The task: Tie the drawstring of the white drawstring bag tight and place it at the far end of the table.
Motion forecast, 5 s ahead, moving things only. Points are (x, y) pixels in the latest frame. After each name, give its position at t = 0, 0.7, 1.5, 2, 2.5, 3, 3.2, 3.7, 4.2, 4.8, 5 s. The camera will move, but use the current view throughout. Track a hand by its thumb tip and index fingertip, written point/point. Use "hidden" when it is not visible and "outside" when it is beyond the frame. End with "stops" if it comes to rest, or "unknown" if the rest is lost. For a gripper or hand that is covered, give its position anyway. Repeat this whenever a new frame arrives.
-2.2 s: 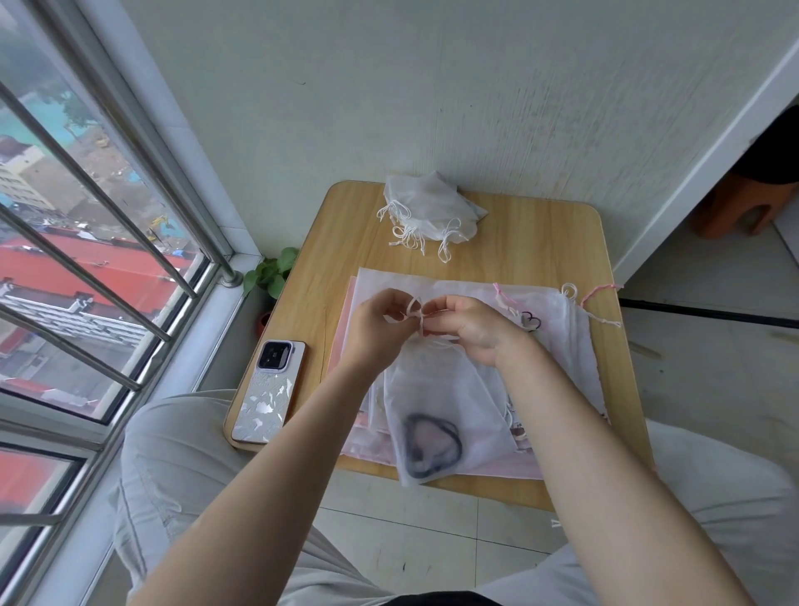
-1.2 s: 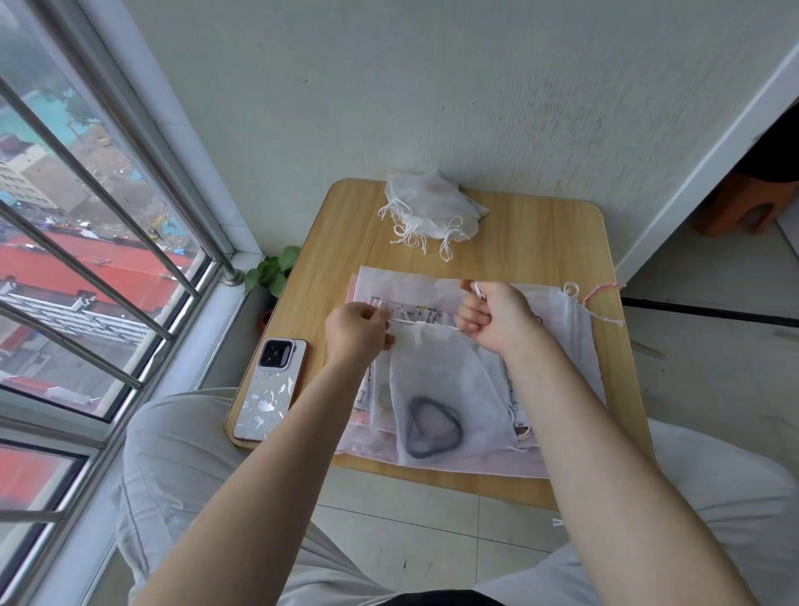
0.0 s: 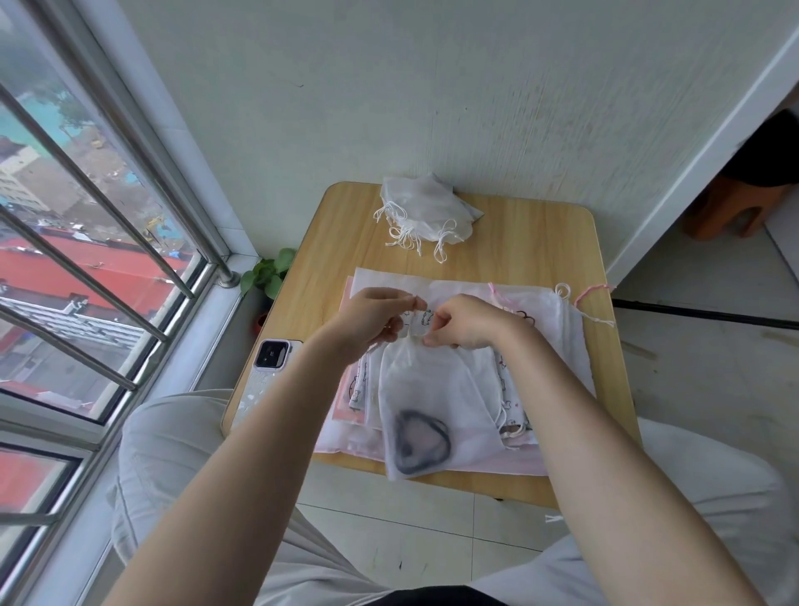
left hand: (411, 300)/(422, 311) (429, 322)/(432, 337) (412, 317)/(417, 328) (420, 321)/(410, 315) (427, 325)/(423, 325) (414, 326)/(413, 338) (409, 326)/(407, 335) (413, 324)/(397, 335) (423, 323)/(407, 319) (419, 317)/(414, 321) (417, 317)/(411, 318)
right hand: (422, 343)/(439, 343) (421, 293)/(421, 306) (433, 320)/(430, 321) (424, 330)/(421, 318) (422, 322)/(429, 317) (417, 323)/(409, 312) (417, 321)/(414, 312) (426, 320)/(421, 322) (427, 316)/(421, 326) (417, 316)/(416, 319) (414, 319)/(416, 321)

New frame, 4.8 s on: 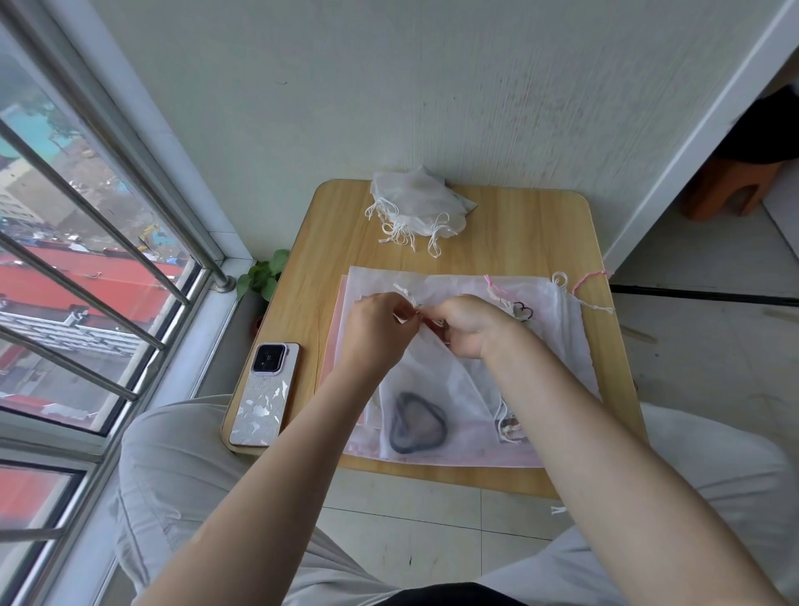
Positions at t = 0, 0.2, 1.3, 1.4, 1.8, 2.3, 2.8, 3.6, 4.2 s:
left hand: (415, 313)/(410, 317) (413, 313)/(407, 315) (409, 308)/(391, 317) (403, 311)/(396, 320) (419, 320)/(410, 319) (372, 293)/(375, 294) (406, 338)/(418, 329) (409, 313)/(416, 321) (410, 309)/(420, 327)
right hand: (412, 312)/(412, 315) (411, 315)/(412, 317) (406, 322)/(402, 322) (400, 323)/(401, 324) (415, 313)/(420, 301) (426, 323)/(421, 313) (452, 297)/(444, 282) (416, 315)/(445, 326) (420, 317)/(410, 307)

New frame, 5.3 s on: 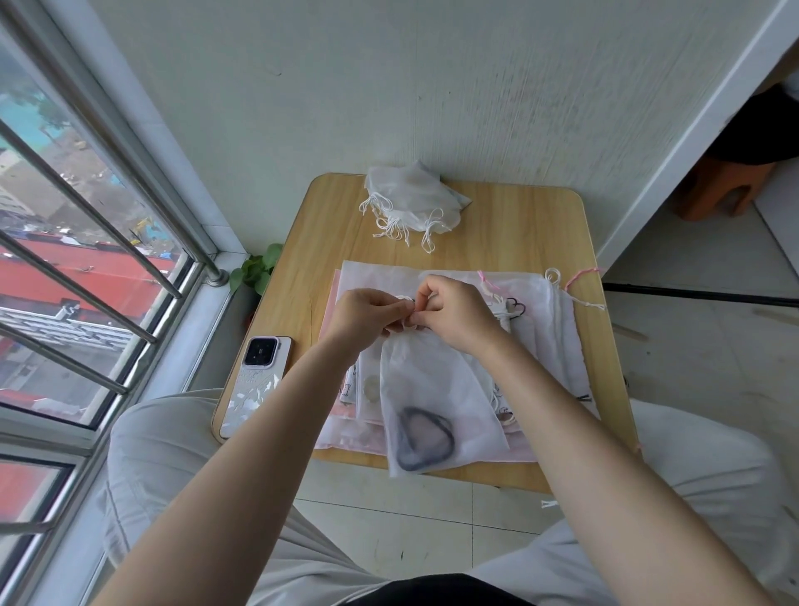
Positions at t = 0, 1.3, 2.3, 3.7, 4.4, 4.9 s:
white drawstring bag with dark hair ties: (434, 401) (433, 398) (425, 383) (435, 383) (405, 179) (420, 195)
white drawstring bag with packaged ring: (368, 390) (368, 390) (368, 390) (368, 390) (368, 390) (434, 367)
left hand: (412, 305)/(407, 314) (413, 318)/(383, 324) (404, 309)/(391, 305) (405, 323)/(394, 307) (393, 192)/(389, 200) (430, 329)/(432, 315)
right hand: (413, 321)/(423, 312) (428, 308)/(414, 306) (411, 315)/(408, 313) (434, 286)/(422, 290) (433, 154)/(420, 130) (449, 313)/(447, 318)

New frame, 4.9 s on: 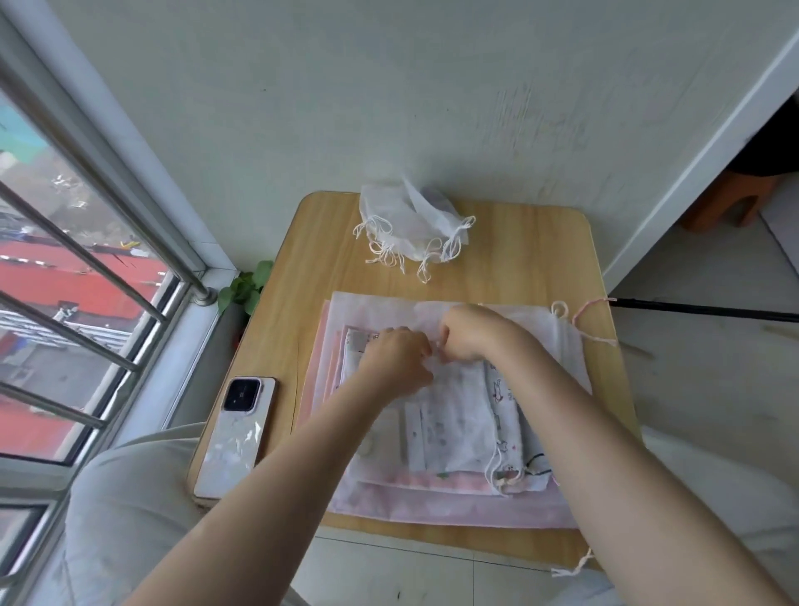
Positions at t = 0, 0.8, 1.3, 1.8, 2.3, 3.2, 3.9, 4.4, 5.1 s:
white drawstring bag with packaged ring: (431, 420) (389, 433) (358, 444) (365, 467) (373, 485) (373, 482) (376, 493) (381, 464) (380, 462)
left hand: (426, 370)/(428, 353) (374, 363)/(381, 360) (308, 331)/(319, 334) (276, 345)/(282, 344) (306, 349)/(319, 361) (362, 382)/(324, 403) (382, 371)/(392, 390) (372, 344)/(379, 362) (375, 369)/(377, 356)
right hand: (447, 353)/(445, 358) (430, 335)/(437, 337) (370, 354)/(378, 359) (415, 351)/(432, 364) (418, 332)/(421, 349) (372, 383)/(396, 391) (370, 324)/(368, 329) (385, 342)/(395, 362) (389, 359)/(405, 375)

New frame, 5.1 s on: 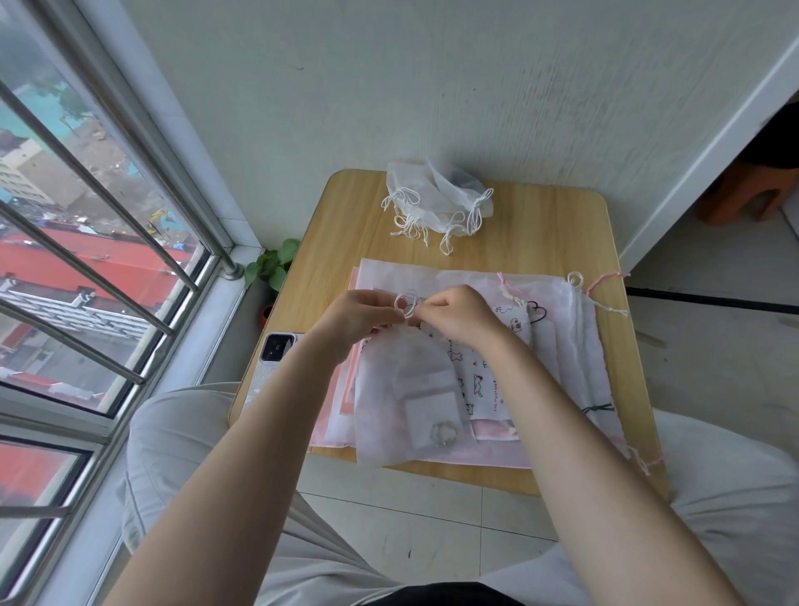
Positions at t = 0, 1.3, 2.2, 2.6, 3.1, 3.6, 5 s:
left hand: (403, 323)/(404, 312) (392, 293)/(402, 309) (384, 312)/(401, 301) (393, 301)/(387, 321) (413, 305)/(410, 318) (420, 311)/(410, 330) (413, 316)/(401, 324)
right hand: (416, 314)/(430, 329) (441, 288)/(439, 291) (407, 329)/(411, 327) (411, 320)/(419, 329) (412, 317)/(432, 322) (405, 267)/(394, 250) (414, 315)/(416, 310)

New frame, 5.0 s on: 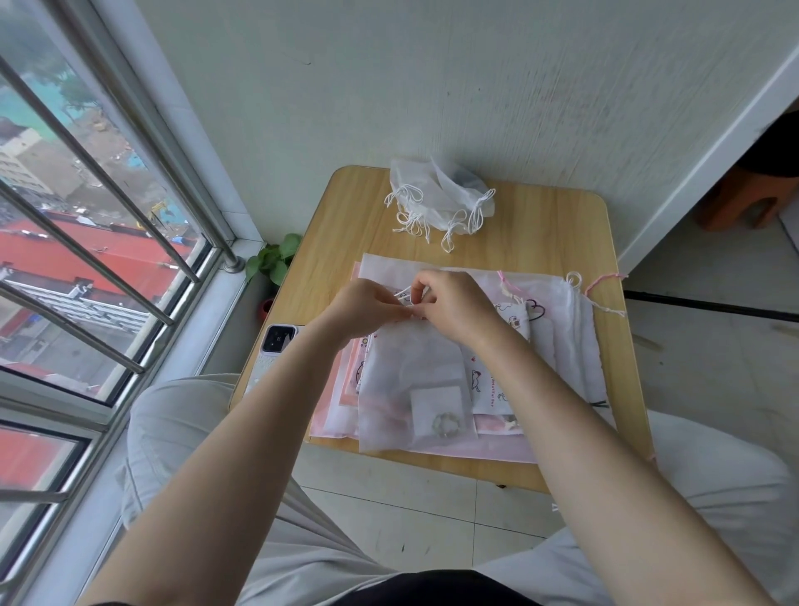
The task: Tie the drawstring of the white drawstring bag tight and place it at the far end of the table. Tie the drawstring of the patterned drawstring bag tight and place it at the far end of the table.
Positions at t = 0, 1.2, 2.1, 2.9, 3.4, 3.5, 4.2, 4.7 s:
white drawstring bag with packaged ring: (413, 387) (416, 377) (438, 313) (435, 187) stops
cat-patterned drawstring bag: (484, 381) (484, 381) (484, 381) (484, 381) (477, 335) (478, 337) (432, 318) (350, 341)
left hand: (414, 310)/(401, 318) (412, 295)/(404, 301) (431, 254)/(413, 260) (418, 305)/(424, 286) (407, 287)/(409, 290) (403, 286)/(409, 289) (376, 296)/(394, 268) (359, 282)/(360, 295)
right hand: (414, 309)/(417, 304) (415, 302)/(418, 303) (463, 270)/(468, 274) (470, 296)/(469, 292) (501, 302)/(485, 295) (501, 300)/(487, 297) (401, 267)/(400, 287) (355, 306)/(359, 303)

